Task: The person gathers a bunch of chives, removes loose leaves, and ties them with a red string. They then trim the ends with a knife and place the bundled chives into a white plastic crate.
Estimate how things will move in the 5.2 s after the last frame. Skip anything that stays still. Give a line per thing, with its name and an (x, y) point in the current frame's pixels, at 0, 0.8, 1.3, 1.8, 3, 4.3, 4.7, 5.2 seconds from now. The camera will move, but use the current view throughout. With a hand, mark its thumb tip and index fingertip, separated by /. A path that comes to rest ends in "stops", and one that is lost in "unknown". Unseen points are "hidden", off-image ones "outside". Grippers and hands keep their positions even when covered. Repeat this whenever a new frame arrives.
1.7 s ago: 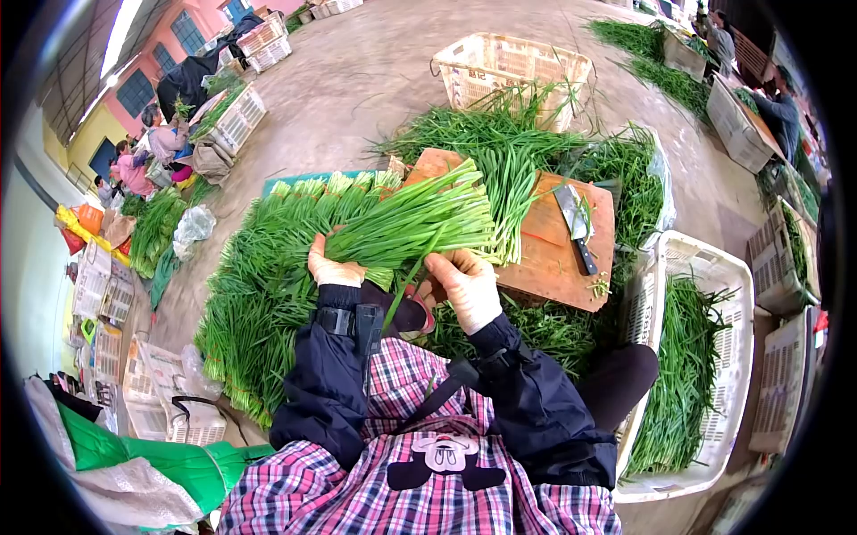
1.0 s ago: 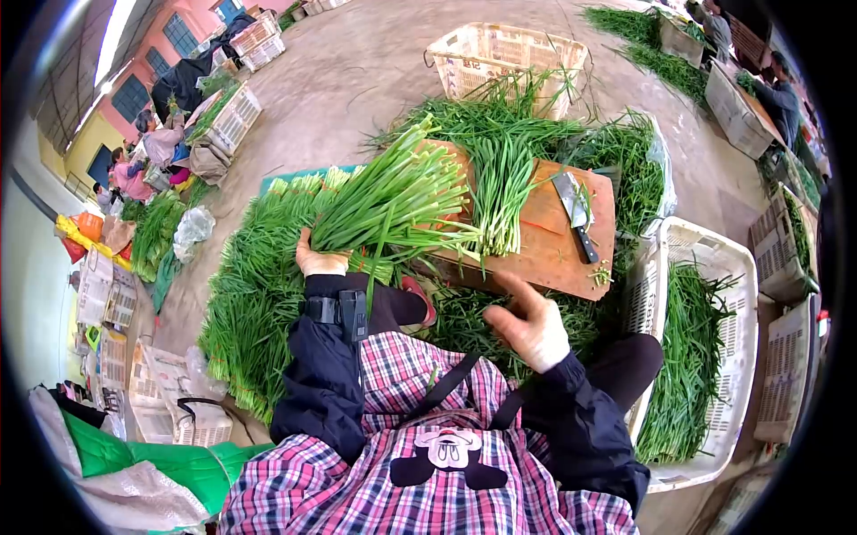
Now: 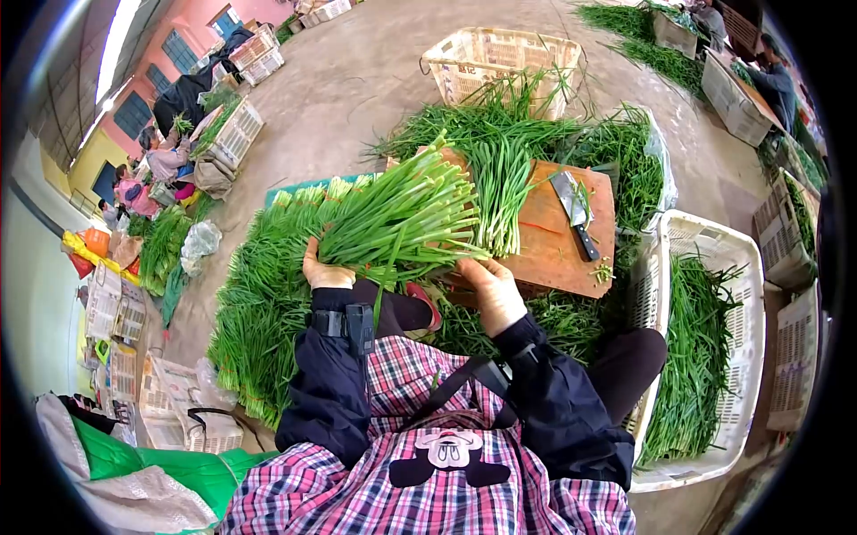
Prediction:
large bunch of green chives: (390, 217) (377, 222) (386, 226) (386, 220) (384, 215) (380, 227) (383, 232) (391, 239)
left hand: (308, 236)/(325, 223) (307, 238)/(323, 226) (314, 242)/(331, 226) (312, 246)/(329, 231) (307, 242)/(321, 227) (287, 219)/(309, 210) (287, 213)/(307, 204) (306, 231)/(316, 230)
right hand: (465, 260)/(455, 254) (530, 336)/(517, 307) (467, 243)/(448, 253) (484, 291)/(487, 243) (440, 276)/(429, 277) (496, 360)/(489, 315) (437, 293)/(436, 280) (445, 368)/(445, 360)

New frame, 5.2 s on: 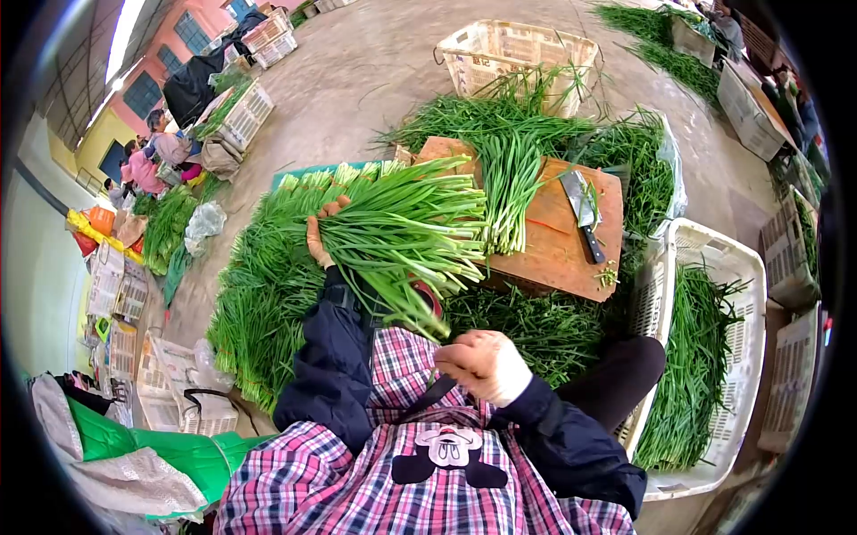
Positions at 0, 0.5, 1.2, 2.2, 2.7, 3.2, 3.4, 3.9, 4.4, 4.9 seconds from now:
large bunch of green chives: (395, 230) (399, 245) (397, 249) (392, 254) (386, 258) (395, 251) (381, 245) (395, 254) (388, 253) (377, 268)
left hand: (309, 217)/(319, 217) (304, 204)/(318, 204) (302, 199)/(313, 199) (303, 203)/(311, 204) (299, 199)/(310, 199) (313, 193)/(329, 198) (299, 197)/(310, 200) (322, 194)/(334, 199) (304, 198)/(318, 197) (288, 207)/(302, 210)
right hand: (442, 366)/(442, 358) (474, 270)/(468, 255) (482, 298)/(476, 276) (507, 292)/(502, 274) (478, 281)/(459, 276) (503, 288)/(489, 287) (514, 342)/(508, 332) (464, 286)/(471, 281) (497, 344)/(493, 345) (486, 306)/(489, 285)

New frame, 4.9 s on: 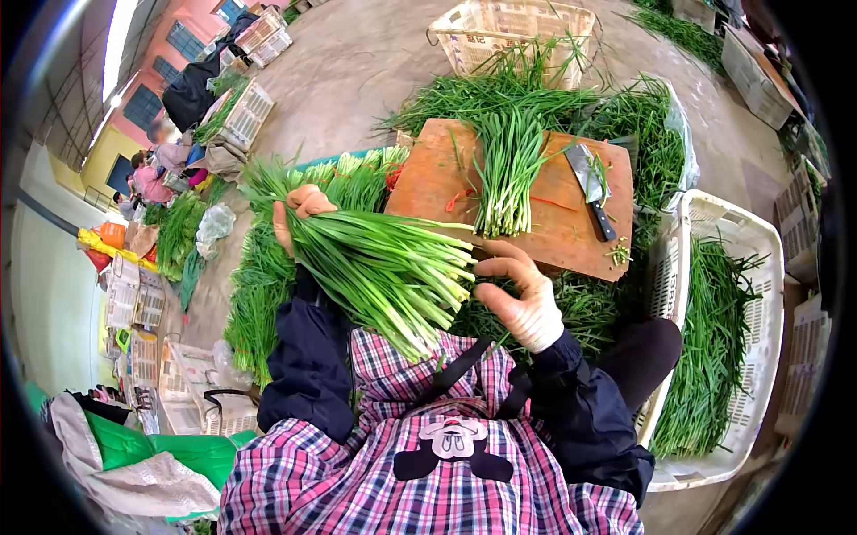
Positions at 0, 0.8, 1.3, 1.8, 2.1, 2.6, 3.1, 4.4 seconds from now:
large bunch of green chives: (370, 259) (368, 271) (335, 273) (344, 220) (392, 171) (533, 143) (510, 188) (347, 224)
left hand: (275, 206)/(289, 208) (270, 210)/(289, 218) (220, 225)/(239, 225) (310, 162)/(327, 167) (409, 139)/(419, 130) (551, 209)/(542, 162) (532, 198)/(546, 162) (294, 159)/(318, 144)
right hand: (481, 295)/(483, 271) (456, 305)/(458, 294) (516, 325)/(510, 287) (503, 315)/(504, 314) (515, 284)/(548, 218) (473, 236)/(508, 197) (496, 251)/(474, 218) (465, 319)/(479, 276)

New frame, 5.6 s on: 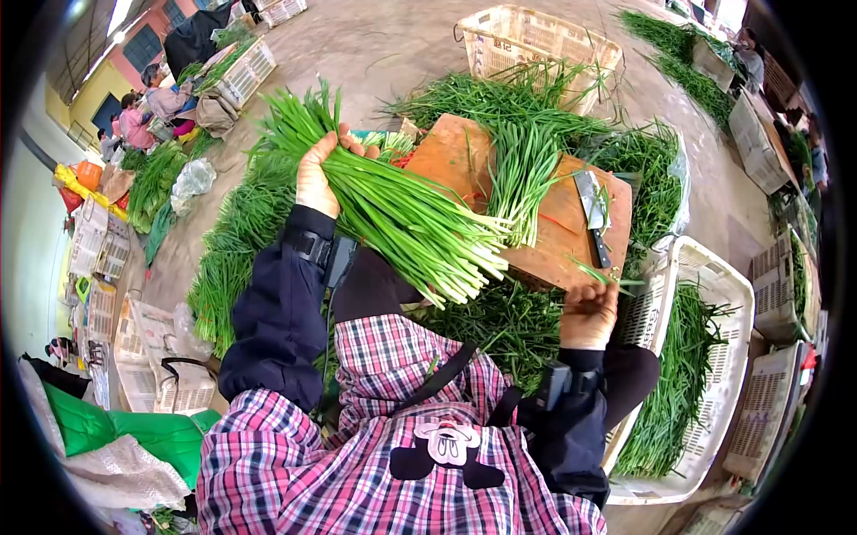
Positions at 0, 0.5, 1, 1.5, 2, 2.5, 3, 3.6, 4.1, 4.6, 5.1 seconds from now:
large bunch of green chives: (382, 203) (387, 204) (404, 222) (379, 204) (400, 210) (397, 209) (402, 211) (411, 214) (412, 227) (403, 243) (415, 242)
left hand: (332, 132)/(347, 127) (343, 133)/(355, 128) (366, 145)/(378, 141) (320, 142)/(334, 134) (355, 146)/(366, 141) (323, 155)/(337, 150) (326, 155)/(339, 151) (316, 166)/(330, 155) (313, 168)/(329, 154) (307, 169)/(324, 142) (343, 156)/(367, 123)
right hand: (616, 283)/(606, 285) (506, 293)/(503, 283) (479, 263)/(490, 252) (557, 338)/(561, 315) (484, 288)/(487, 281) (500, 371)/(503, 361) (502, 293)/(514, 268) (492, 337)/(493, 328) (491, 284)/(494, 260) (483, 323)/(473, 311) (554, 295)/(558, 281)

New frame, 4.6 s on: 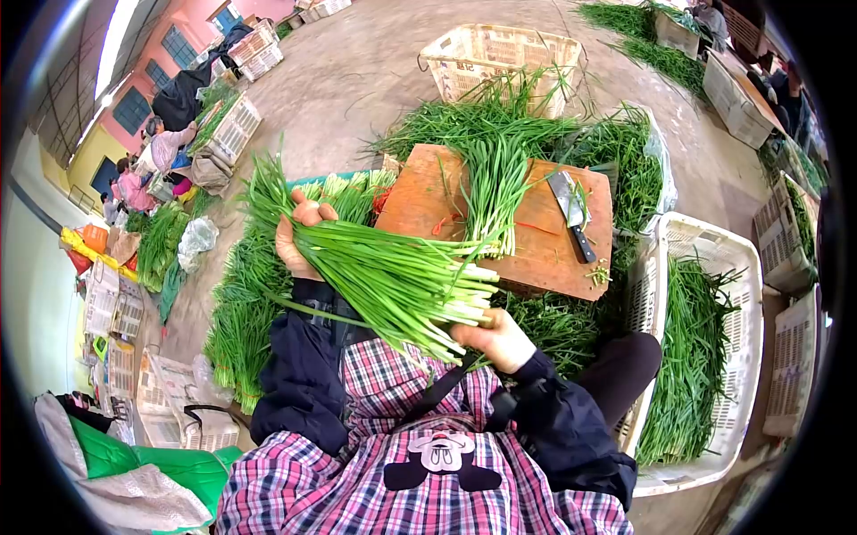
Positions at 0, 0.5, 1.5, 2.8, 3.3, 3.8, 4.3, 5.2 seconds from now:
large bunch of green chives: (375, 270) (376, 267) (374, 233) (573, 265) (527, 208) (453, 163) (465, 173) (485, 161)
left hand: (281, 218)/(294, 192) (301, 203)/(318, 172) (364, 177)/(386, 164) (529, 283)/(526, 252) (513, 299)/(492, 236) (462, 199)/(448, 184) (469, 202)/(459, 198) (487, 216)/(460, 199)
right hand: (454, 333)/(446, 323) (506, 295)/(508, 281) (492, 333)/(515, 244) (570, 270)/(546, 256) (539, 221)/(538, 214) (460, 147)/(476, 151) (513, 160)/(521, 150) (492, 201)/(485, 186)

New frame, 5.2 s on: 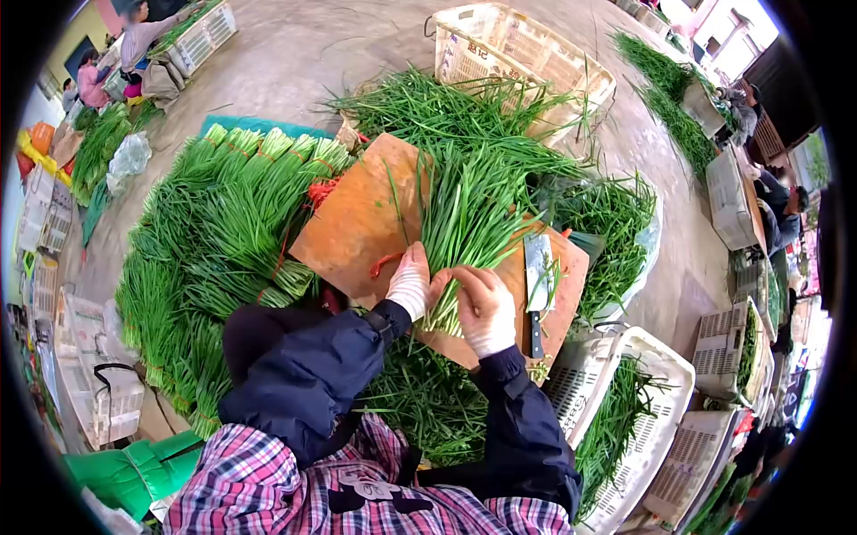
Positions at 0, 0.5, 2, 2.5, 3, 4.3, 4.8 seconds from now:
red string: (383, 263) (394, 260) (407, 252) (408, 255) (405, 272) (484, 304) (491, 289)
left hand: (443, 276)/(417, 242) (402, 289)/(395, 268) (391, 254)/(390, 247) (404, 255)/(405, 248) (421, 248)/(419, 250) (403, 251)/(403, 248) (402, 251)/(402, 250)
right hand: (459, 292)/(457, 273) (414, 264)/(411, 255) (408, 264)/(408, 258) (408, 266)/(409, 260) (473, 243)/(472, 224) (499, 294)/(494, 287) (495, 291)/(496, 293)

